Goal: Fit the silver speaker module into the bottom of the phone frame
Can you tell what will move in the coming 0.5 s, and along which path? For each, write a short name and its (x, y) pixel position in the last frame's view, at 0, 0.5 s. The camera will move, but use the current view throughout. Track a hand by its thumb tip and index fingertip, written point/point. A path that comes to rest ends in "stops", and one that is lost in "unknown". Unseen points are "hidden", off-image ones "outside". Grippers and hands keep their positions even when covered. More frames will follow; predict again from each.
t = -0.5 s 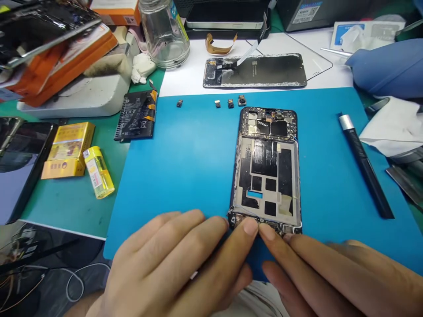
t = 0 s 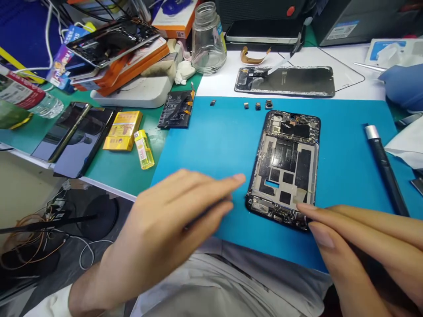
left hand: (227, 196)/(244, 178) (245, 193)/(253, 182)

